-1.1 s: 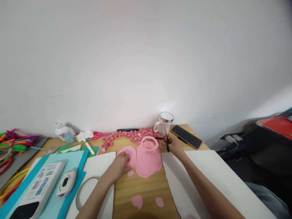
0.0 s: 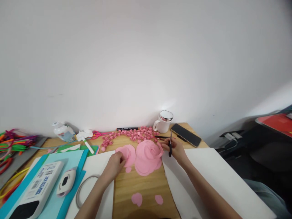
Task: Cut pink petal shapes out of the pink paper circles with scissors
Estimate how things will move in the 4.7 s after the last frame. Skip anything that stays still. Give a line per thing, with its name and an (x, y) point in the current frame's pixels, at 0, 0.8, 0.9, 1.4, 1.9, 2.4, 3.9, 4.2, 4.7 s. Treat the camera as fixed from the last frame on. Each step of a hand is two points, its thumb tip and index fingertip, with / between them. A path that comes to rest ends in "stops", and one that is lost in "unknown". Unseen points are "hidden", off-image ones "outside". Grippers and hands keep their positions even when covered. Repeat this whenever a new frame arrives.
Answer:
black-handled scissors: (171, 145) (165, 151) (164, 151) (163, 150) (165, 151) (159, 159) (161, 136) (165, 138) (160, 137)
pink paper spiral: (153, 150) (153, 157) (152, 158) (152, 158) (150, 156) (146, 163) (151, 153) stops
left hand: (122, 161)/(123, 163) (147, 172)/(147, 153) (148, 169)/(148, 158) (150, 156)/(145, 160) (149, 151)/(146, 154) (142, 163)/(141, 158) (123, 164)/(124, 170) (121, 165)/(123, 170) (120, 165)/(126, 161)
right hand: (161, 147)/(165, 143) (157, 149)/(159, 147) (157, 149)/(159, 146) (156, 148)/(157, 148) (156, 153)/(157, 147) (150, 163)/(152, 156) (160, 136)/(158, 134) (161, 138)/(161, 136) (158, 136)/(156, 134)

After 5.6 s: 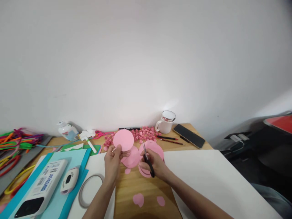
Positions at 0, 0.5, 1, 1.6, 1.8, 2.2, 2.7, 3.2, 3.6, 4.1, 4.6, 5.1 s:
black-handled scissors: (147, 161) (145, 165) (145, 167) stops
pink paper circle: (124, 141) (132, 148) (132, 150) (132, 151) (131, 150) (133, 151) stops
left hand: (122, 145)/(120, 147) (135, 153)/(133, 159) (137, 156)/(136, 167) (138, 157)/(137, 170) (138, 156)/(136, 169) (139, 157)/(136, 169) (140, 158)/(136, 172) (139, 158)/(135, 169) (139, 157)/(135, 171) (140, 158)/(132, 172) (138, 157)/(133, 170) (141, 159)/(135, 170)
right hand: (138, 165)/(142, 157) (137, 171)/(140, 166) (136, 175)/(139, 169) (136, 175)/(140, 170) (135, 174)/(139, 172) (134, 173)/(141, 170) (135, 172)/(143, 170) (135, 171)/(141, 169) (134, 173)/(142, 172) (135, 173)/(142, 170) (135, 172)/(140, 170) (135, 173)/(143, 171)

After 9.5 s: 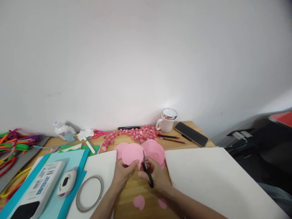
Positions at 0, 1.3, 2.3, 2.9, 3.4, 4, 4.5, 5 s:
right hand: (137, 176)/(142, 169) (136, 176)/(141, 160) (135, 177)/(139, 162) (137, 175)/(141, 158) (136, 174)/(140, 161) stops

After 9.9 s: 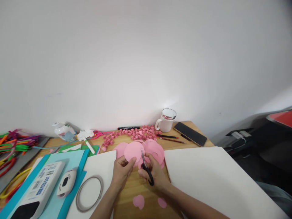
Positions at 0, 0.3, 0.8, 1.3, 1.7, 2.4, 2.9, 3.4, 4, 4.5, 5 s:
right hand: (137, 172)/(140, 158) (136, 174)/(140, 161) (138, 173)/(142, 159) (138, 173)/(141, 161) (139, 173)/(142, 161) (139, 171)/(142, 164) (137, 178)/(140, 165) (138, 177)/(141, 163) stops

